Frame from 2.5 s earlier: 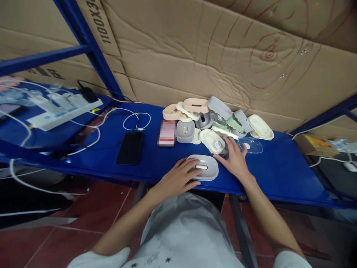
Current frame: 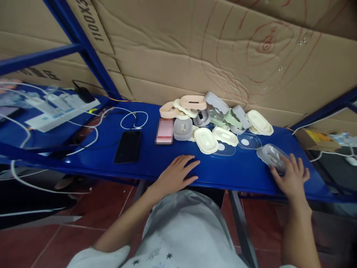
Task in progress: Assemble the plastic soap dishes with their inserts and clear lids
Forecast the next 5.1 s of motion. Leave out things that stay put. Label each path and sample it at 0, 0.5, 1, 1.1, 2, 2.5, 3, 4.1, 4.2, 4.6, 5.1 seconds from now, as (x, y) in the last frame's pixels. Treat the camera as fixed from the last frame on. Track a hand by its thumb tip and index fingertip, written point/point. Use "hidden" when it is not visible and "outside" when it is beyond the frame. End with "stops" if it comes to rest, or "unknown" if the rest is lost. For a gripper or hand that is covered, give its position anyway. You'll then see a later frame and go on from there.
cream soap dish tray: (205, 140) (202, 145) (196, 163) (197, 165) (197, 168) hidden hidden hidden hidden hidden hidden
gray soap dish: (183, 129) (183, 129) (183, 129) (184, 129) (196, 157) (197, 161) (197, 164) (197, 162) (197, 162) (198, 164) (208, 172)
clear oval lid: (225, 148) (225, 148) (225, 148) (225, 148) (225, 148) (221, 147) (219, 151) (197, 160) (198, 160) (199, 162) (211, 170)
cream soap dish tray: (225, 136) (225, 136) (225, 136) (225, 136) (225, 136) (225, 136) (225, 136) (225, 136) (225, 136) (222, 142) (221, 150)
left hand: (196, 177)/(200, 162) (192, 171)/(196, 155) (191, 155)/(193, 147) (187, 143)/(189, 136) (189, 168)/(192, 160) (188, 172)/(191, 166) (189, 175)/(194, 156) (188, 172)/(191, 162) (189, 171)/(192, 161) (189, 173)/(192, 163) (197, 181)/(201, 171)
right hand: (271, 165)/(280, 155) (205, 165)/(197, 165) (207, 179)/(202, 170) (207, 178)/(203, 168) (210, 172)/(206, 162) (225, 159)/(222, 151) (236, 148)/(229, 147) (204, 176)/(194, 166) (205, 175)/(196, 165) (233, 155)/(230, 147) (237, 170)/(231, 158)

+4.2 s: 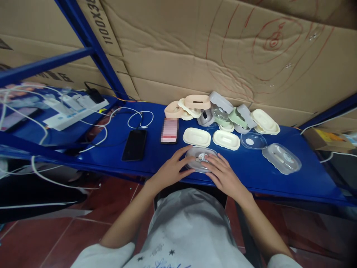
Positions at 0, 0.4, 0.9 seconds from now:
gray soap dish: (202, 160) (203, 162) (213, 170)
clear oval lid: (203, 158) (204, 160) (215, 168)
cream soap dish tray: (226, 140) (227, 140) (226, 148)
left hand: (193, 169)/(196, 160) (194, 171)/(197, 162) (202, 179)/(205, 169)
right hand: (209, 173)/(200, 163) (237, 154)/(235, 146) (242, 169)/(236, 157)

